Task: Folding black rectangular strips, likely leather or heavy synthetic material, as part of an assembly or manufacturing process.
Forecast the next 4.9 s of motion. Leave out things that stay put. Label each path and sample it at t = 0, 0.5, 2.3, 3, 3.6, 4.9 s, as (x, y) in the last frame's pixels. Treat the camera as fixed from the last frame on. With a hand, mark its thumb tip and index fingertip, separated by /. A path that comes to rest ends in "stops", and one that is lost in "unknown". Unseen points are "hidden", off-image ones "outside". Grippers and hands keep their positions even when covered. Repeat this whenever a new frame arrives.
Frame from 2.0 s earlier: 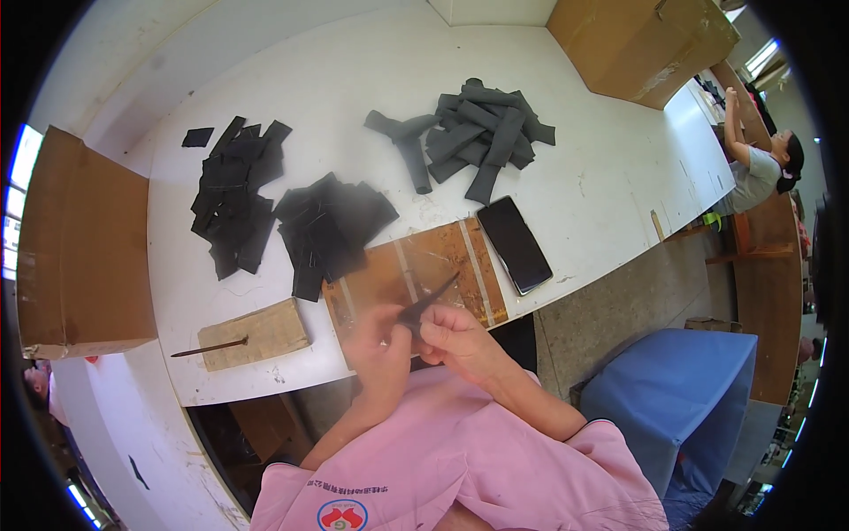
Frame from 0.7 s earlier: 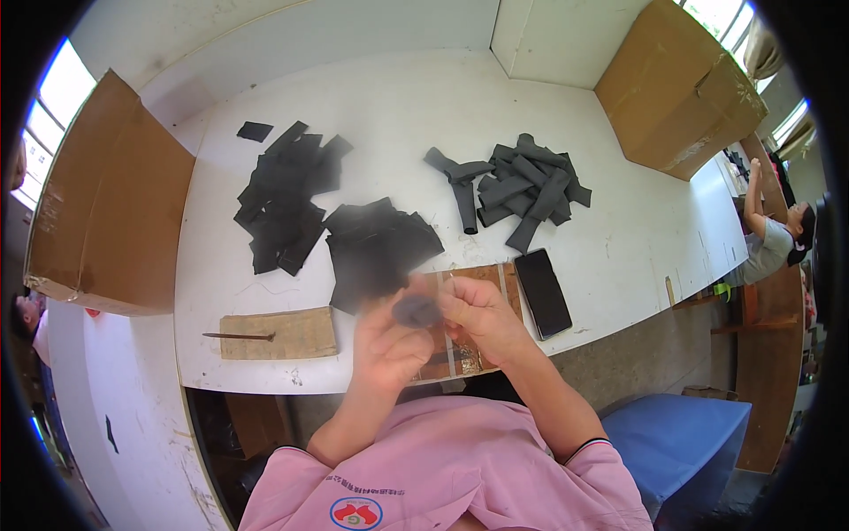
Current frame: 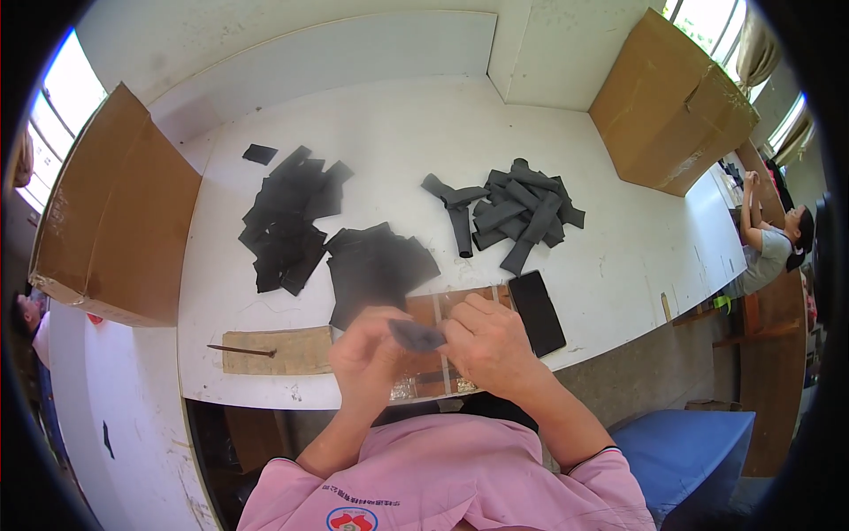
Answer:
black fabric sleeve piece: (417, 336) (448, 337) hidden hidden hidden hidden
black fabric sleeve piece: hidden hidden (385, 291) (465, 346) (466, 342) (441, 337)
left hand: (409, 342)/(410, 333) (464, 351)/(460, 342) (370, 274)/(368, 270) (437, 386)/(442, 372) (440, 371)/(440, 367) (406, 366)/(407, 344)
right hand: (435, 343)/(442, 325) (440, 348)/(437, 342) (462, 355)/(454, 372) (479, 355)/(473, 354) (480, 352)/(471, 348) (433, 368)/(432, 378)

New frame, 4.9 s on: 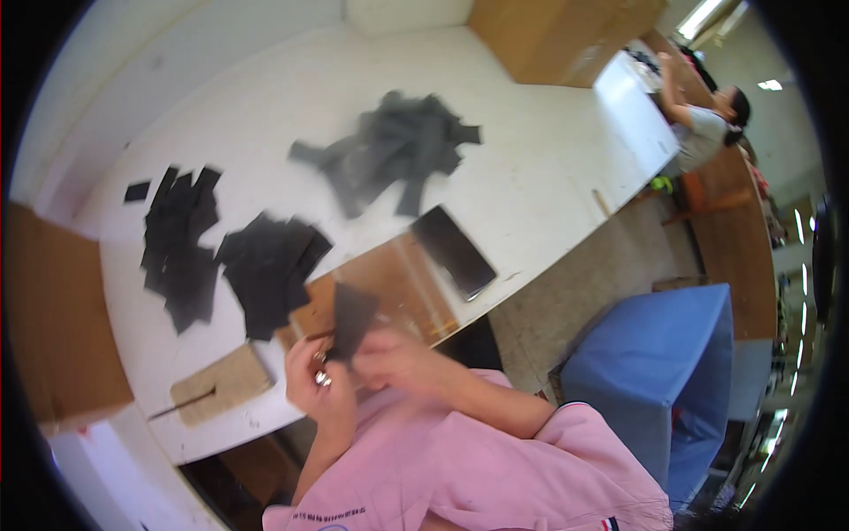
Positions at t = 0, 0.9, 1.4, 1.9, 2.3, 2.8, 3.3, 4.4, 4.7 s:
black fabric sleeve piece: (350, 320) (314, 369) (302, 333) (323, 344) (346, 327) (341, 323) (364, 322) (385, 220) (403, 141)
left hand: (328, 362)/(318, 341) (302, 362)/(293, 359) (281, 339)/(292, 306) (284, 330)/(295, 301) (319, 331)/(299, 298) (334, 344)/(328, 328) (361, 338)/(353, 335) (283, 295)/(282, 286) (286, 272)/(273, 269)
right hand: (352, 359)/(358, 367) (328, 354)/(339, 353) (319, 321)/(326, 335) (324, 316)/(336, 328) (341, 317)/(348, 323) (357, 336)/(351, 322) (361, 339)/(357, 331) (338, 276)/(355, 297) (389, 275)/(378, 296)

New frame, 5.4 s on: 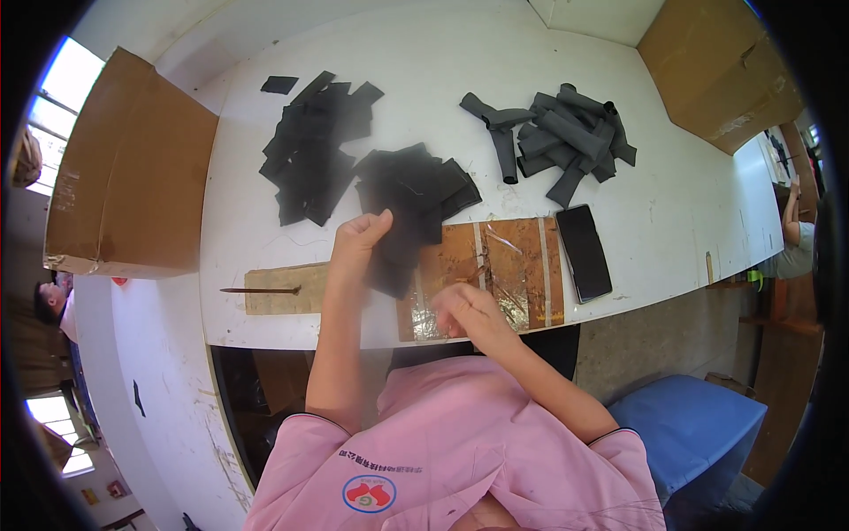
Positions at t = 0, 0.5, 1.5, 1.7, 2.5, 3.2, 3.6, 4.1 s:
black fabric sleeve piece: (397, 252) (401, 257) (405, 248) (400, 253) (417, 285) (467, 293) (468, 310) (475, 261)
left hand: (388, 212)/(391, 228) (393, 240)/(388, 249) (385, 270)/(383, 261) (377, 266)/(375, 261) (413, 329)/(405, 301) (458, 319)/(455, 284) (458, 306)/(453, 296) (443, 250)/(472, 224)
right hand: (445, 296)/(437, 305) (418, 241)/(412, 239) (421, 232)/(417, 229) (414, 235)/(411, 236) (426, 319)/(426, 318) (476, 311)/(480, 309) (480, 303)/(486, 303) (491, 242)/(499, 267)

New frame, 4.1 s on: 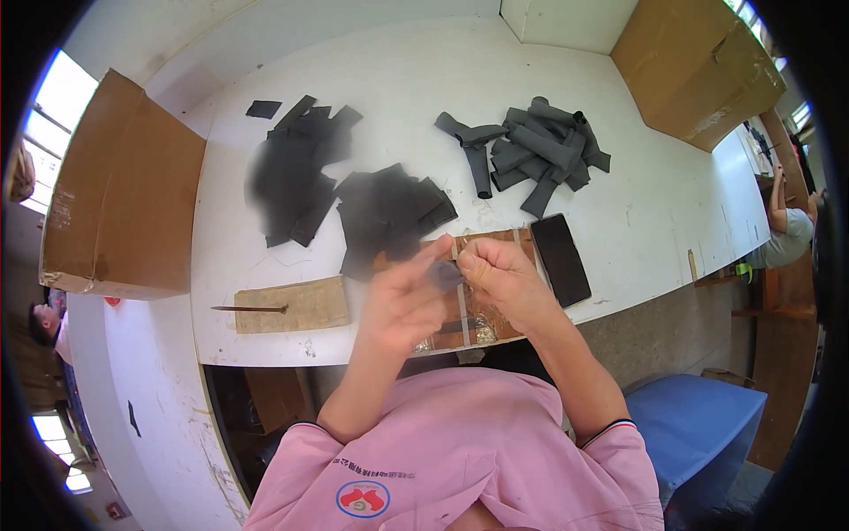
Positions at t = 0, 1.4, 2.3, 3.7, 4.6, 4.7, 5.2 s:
black fabric sleeve piece: (446, 275) (441, 295) (443, 286) (421, 282) (439, 285) (446, 289) (529, 227)
left hand: (416, 265)/(442, 239) (427, 289)/(425, 267) (451, 295)/(454, 273) (390, 284)/(397, 268) (420, 281)/(422, 271) (433, 288)/(435, 278) (372, 294)/(370, 282)
right hand: (459, 256)/(470, 279) (450, 273)/(457, 290) (457, 296)/(464, 289) (457, 296)/(475, 292) (450, 300)/(473, 295) (443, 302)/(463, 299) (483, 252)/(489, 278)

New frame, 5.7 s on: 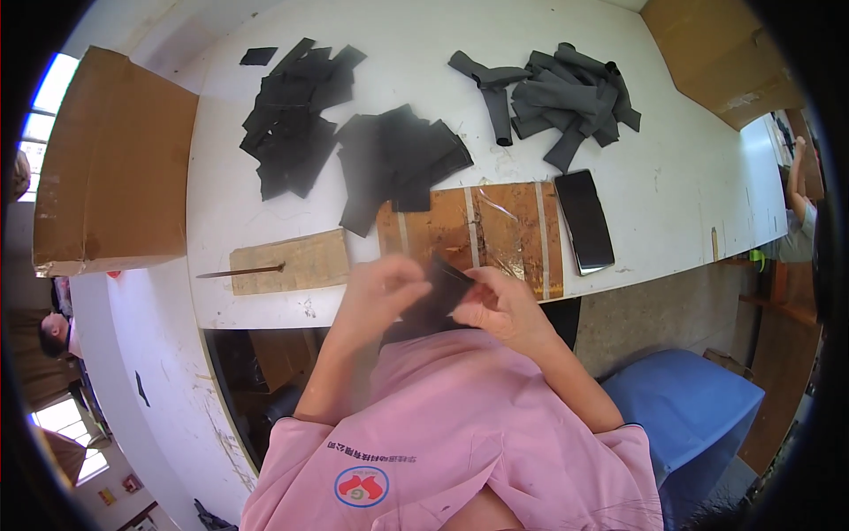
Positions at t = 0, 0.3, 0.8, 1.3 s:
black fabric sleeve piece: (432, 299) (499, 287) (514, 277) (470, 272)
left hand: (426, 284)/(418, 283) (447, 282)/(459, 265) (473, 295)/(476, 286) (472, 286)/(471, 282)
right hand: (467, 294)/(475, 289) (505, 280)/(498, 264) (523, 269)/(517, 254) (474, 298)/(483, 276)

